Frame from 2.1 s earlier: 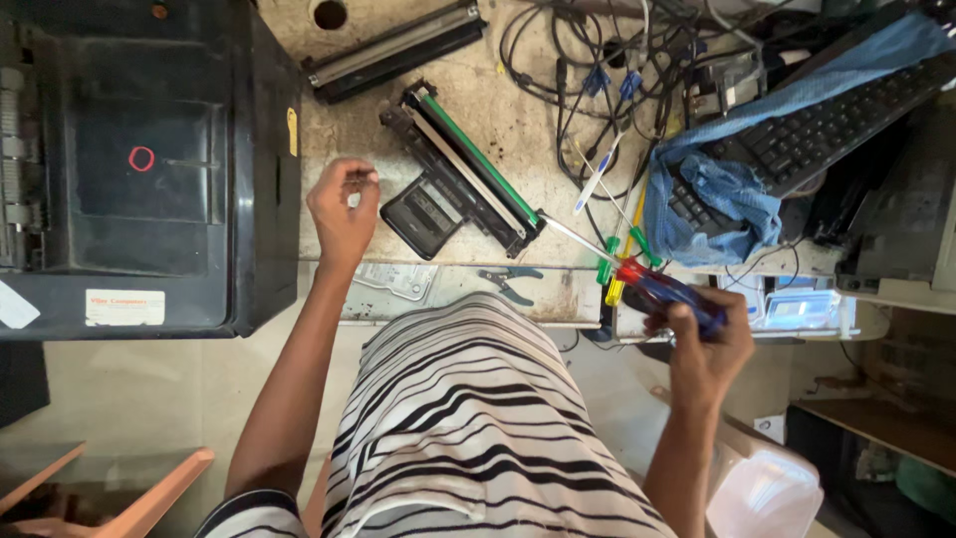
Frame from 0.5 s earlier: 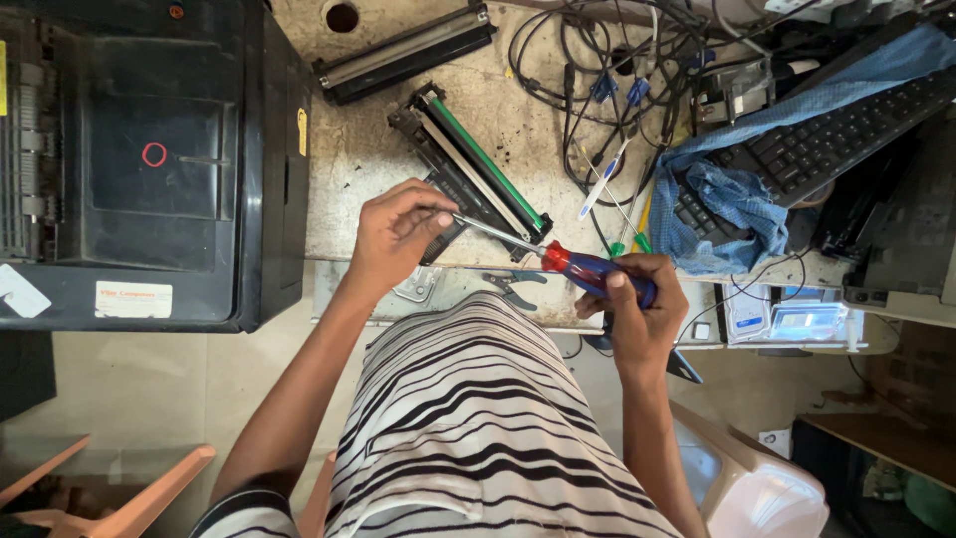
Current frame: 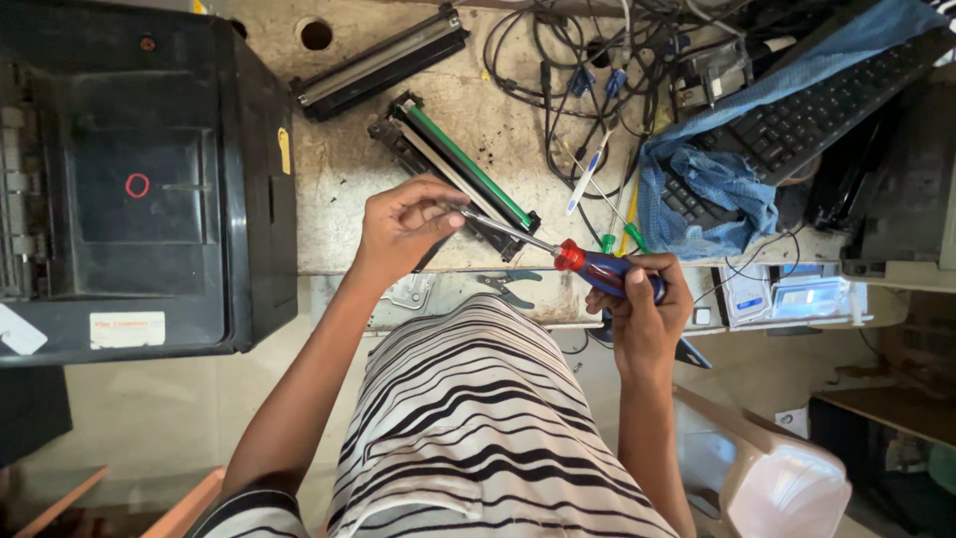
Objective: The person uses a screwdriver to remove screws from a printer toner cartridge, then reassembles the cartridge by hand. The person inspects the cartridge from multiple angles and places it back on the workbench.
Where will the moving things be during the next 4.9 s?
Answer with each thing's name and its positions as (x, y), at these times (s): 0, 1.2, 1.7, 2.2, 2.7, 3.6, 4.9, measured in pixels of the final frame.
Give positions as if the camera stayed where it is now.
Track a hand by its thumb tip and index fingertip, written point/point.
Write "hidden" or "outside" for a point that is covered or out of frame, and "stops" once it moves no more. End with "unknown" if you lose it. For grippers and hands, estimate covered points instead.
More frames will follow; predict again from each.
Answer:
screwdriver with blue and red handle: (571, 257) (648, 305) (619, 308) (618, 307) (612, 298) (614, 293) (620, 281)
small metal screw: (453, 208) (555, 242) (513, 247) (513, 241) (509, 235) (517, 231) (533, 228)
left hand: (458, 221)/(460, 201) (488, 239)/(518, 175) (488, 241)/(495, 155) (486, 250)/(499, 165) (498, 252)/(505, 173) (494, 249)/(516, 174) (501, 242)/(528, 168)
right hand: (637, 270)/(632, 269) (711, 332)/(715, 326) (674, 338)/(697, 329) (668, 337)/(699, 332) (659, 327)/(688, 319) (649, 330)/(696, 319) (656, 343)/(699, 309)

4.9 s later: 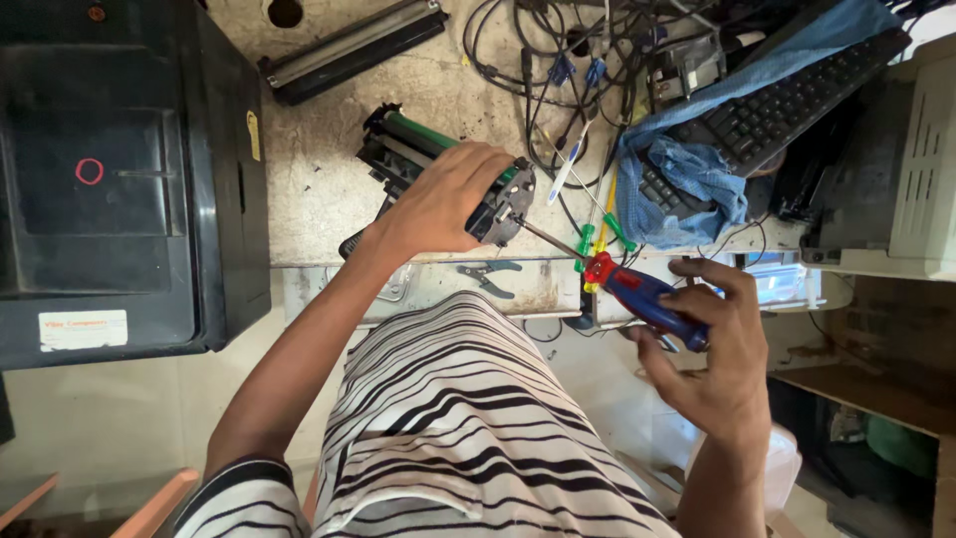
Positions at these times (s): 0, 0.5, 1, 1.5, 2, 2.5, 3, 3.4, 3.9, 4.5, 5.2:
right hand: (636, 331)/(678, 297) (636, 331)/(678, 295) (607, 332)/(649, 287) (644, 308)/(674, 286) (642, 295)/(679, 273) (636, 303)/(684, 281) (637, 305)/(677, 285) (635, 317)/(670, 290) (639, 320)/(673, 295) (628, 320)/(668, 286) (626, 321)/(664, 300)

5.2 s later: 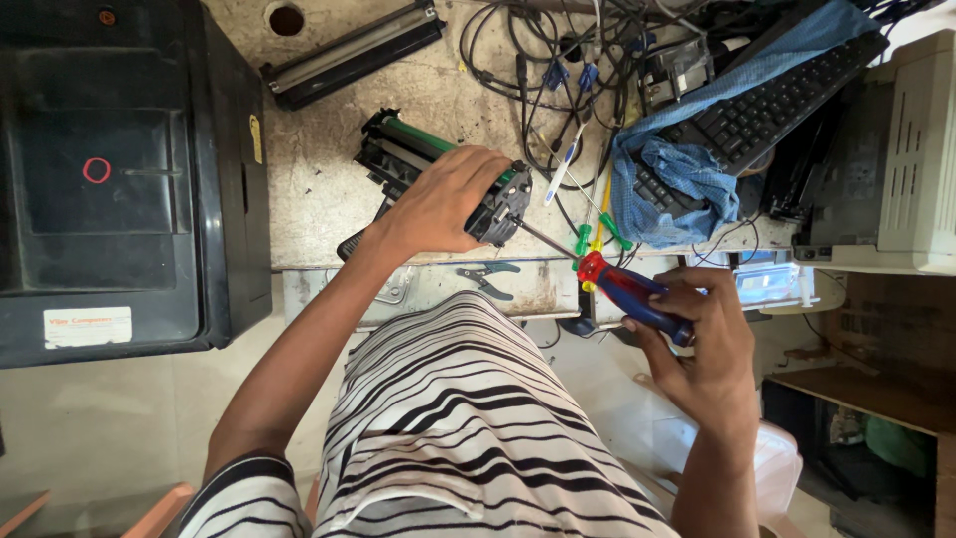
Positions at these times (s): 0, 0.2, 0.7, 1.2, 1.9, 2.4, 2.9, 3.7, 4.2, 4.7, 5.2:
screwdriver with blue and red handle: (595, 269) (596, 269) (598, 267) (593, 271) (589, 274) (589, 274) (589, 276) (595, 278) (588, 284) (598, 268) (643, 195)
right hand: (624, 318)/(662, 295) (629, 306)/(669, 281) (633, 307)/(668, 284) (621, 308)/(666, 285) (617, 334)/(658, 296) (621, 308)/(656, 285) (622, 304)/(661, 287) (635, 310)/(672, 288) (627, 329)/(660, 294) (643, 300)/(685, 283) (665, 240)/(682, 239)

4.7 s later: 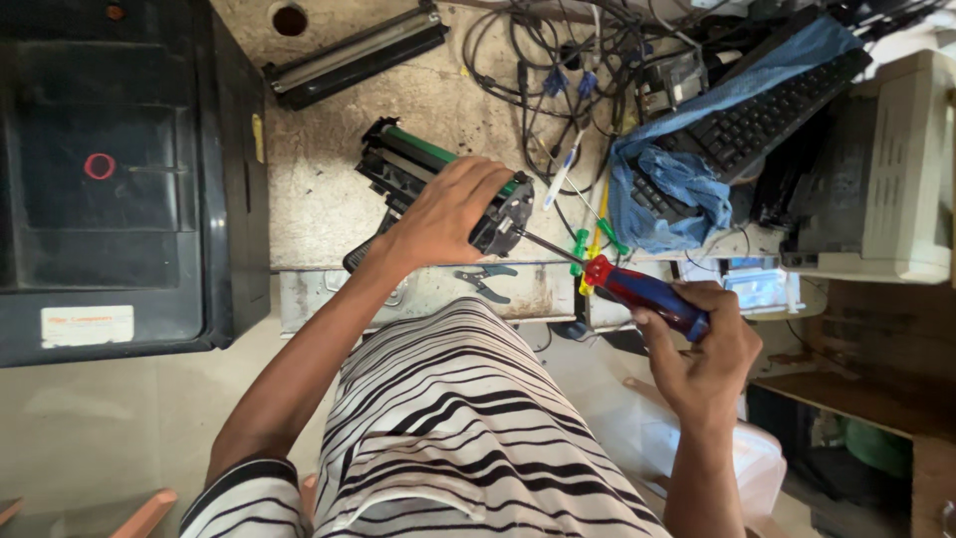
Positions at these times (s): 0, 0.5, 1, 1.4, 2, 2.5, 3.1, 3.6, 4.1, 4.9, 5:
black toner cartridge with green drum: (444, 187) (442, 196) (444, 207) (445, 211) (458, 218) (505, 195) (523, 200) (459, 202) (450, 190) (434, 177) (433, 177)
screwdriver with blue and red handle: (602, 272) (641, 201) (608, 183) stops
left hand: (486, 248)/(508, 171) (476, 261)/(509, 184) (470, 284)/(512, 213) (470, 288)/(516, 221) (502, 297)/(533, 284) (412, 303)/(484, 221) (553, 253)/(594, 184) (512, 242)/(525, 221) (488, 256)/(500, 248) (466, 239)/(498, 225) (458, 236)/(500, 222)
right hand: (640, 304)/(681, 288) (659, 246)/(675, 245) (603, 202)/(628, 200) (603, 210)/(629, 199) (501, 209)/(468, 221) (512, 243)/(472, 199) (417, 232)/(459, 192) (462, 271)/(467, 234) (518, 267)/(509, 245) (503, 236)/(495, 227) (502, 234)/(495, 228)

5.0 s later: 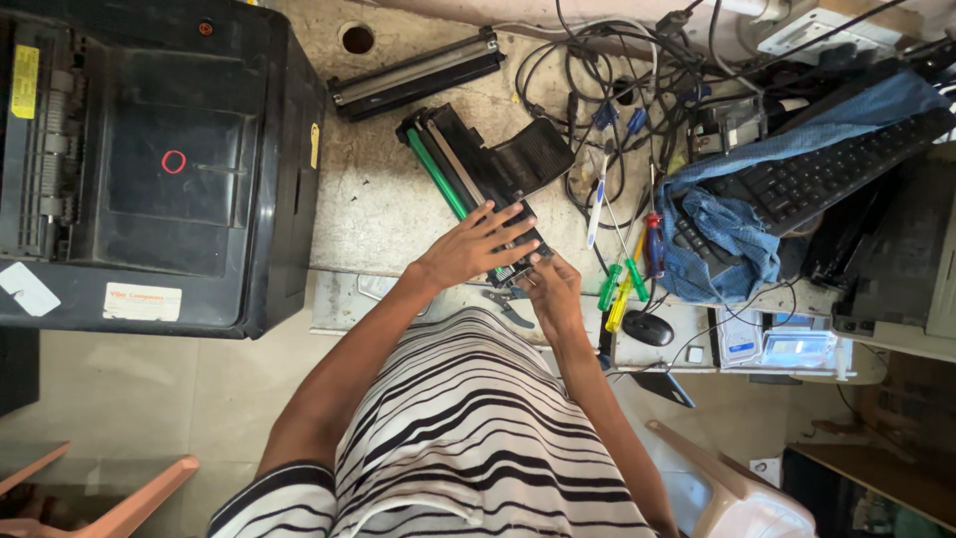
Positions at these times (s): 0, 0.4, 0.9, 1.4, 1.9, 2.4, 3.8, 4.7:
screwdriver with blue and red handle: (653, 221) (653, 221) (653, 221) (653, 221) (650, 223) (642, 226) (532, 266) (619, 279)
small metal screw: hidden hidden hidden hidden hidden hidden (445, 236) (550, 220)
left hand: (493, 254)/(535, 245) (477, 250)/(483, 219) (361, 201)/(360, 190) (350, 212)/(354, 200) (374, 243)/(381, 231) (400, 236)/(401, 227) (444, 241)/(447, 237) (461, 256)/(516, 225)
right hand: (536, 257)/(530, 250) (538, 254)/(534, 245) (526, 250)/(534, 235) (523, 250)/(533, 238) (635, 236)/(659, 226) (638, 252)/(655, 234) (578, 268)/(576, 269) (666, 297)/(654, 304)

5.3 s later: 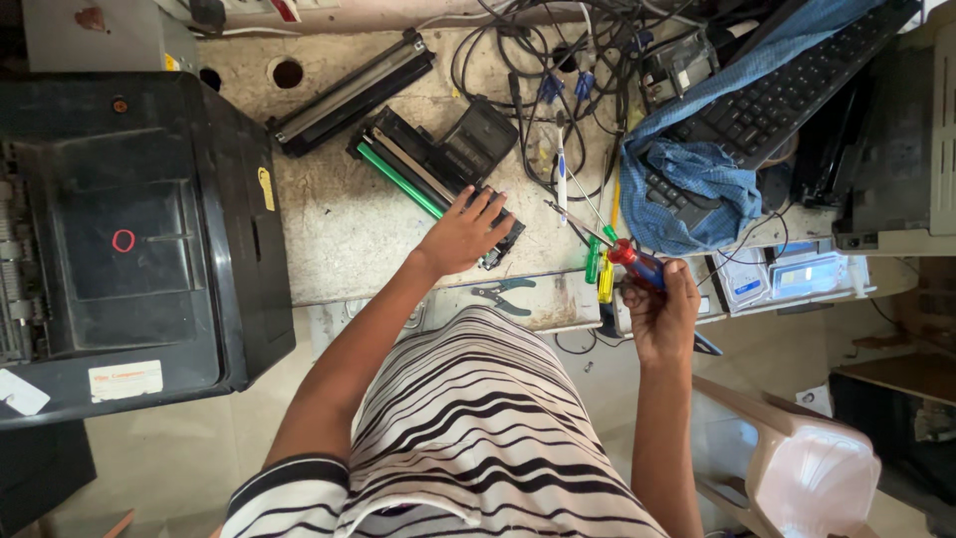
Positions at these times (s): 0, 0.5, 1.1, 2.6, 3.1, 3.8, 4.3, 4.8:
black toner cartridge with green drum: (436, 182) (446, 170) (439, 165) (413, 175) (416, 173) (431, 170) stops
screwdriver with blue and red handle: (620, 253) (633, 262) (649, 275) (572, 257) (568, 254) (569, 245) stops
small metal screw: (548, 203) (567, 211) (579, 221) (473, 213) (473, 212) (461, 202) stops
left hand: (479, 241)/(510, 216) (502, 217)/(526, 190) (486, 209)/(502, 176) (451, 217)/(434, 161) (453, 215)/(441, 161) (475, 214)/(464, 160) stops
right hand: (674, 262)/(660, 270) (686, 275)/(672, 282) (702, 299)/(694, 293) (608, 289)/(648, 266) (600, 291)/(644, 266) (603, 272)/(644, 244) (625, 267)/(661, 235) (614, 272)/(653, 246)

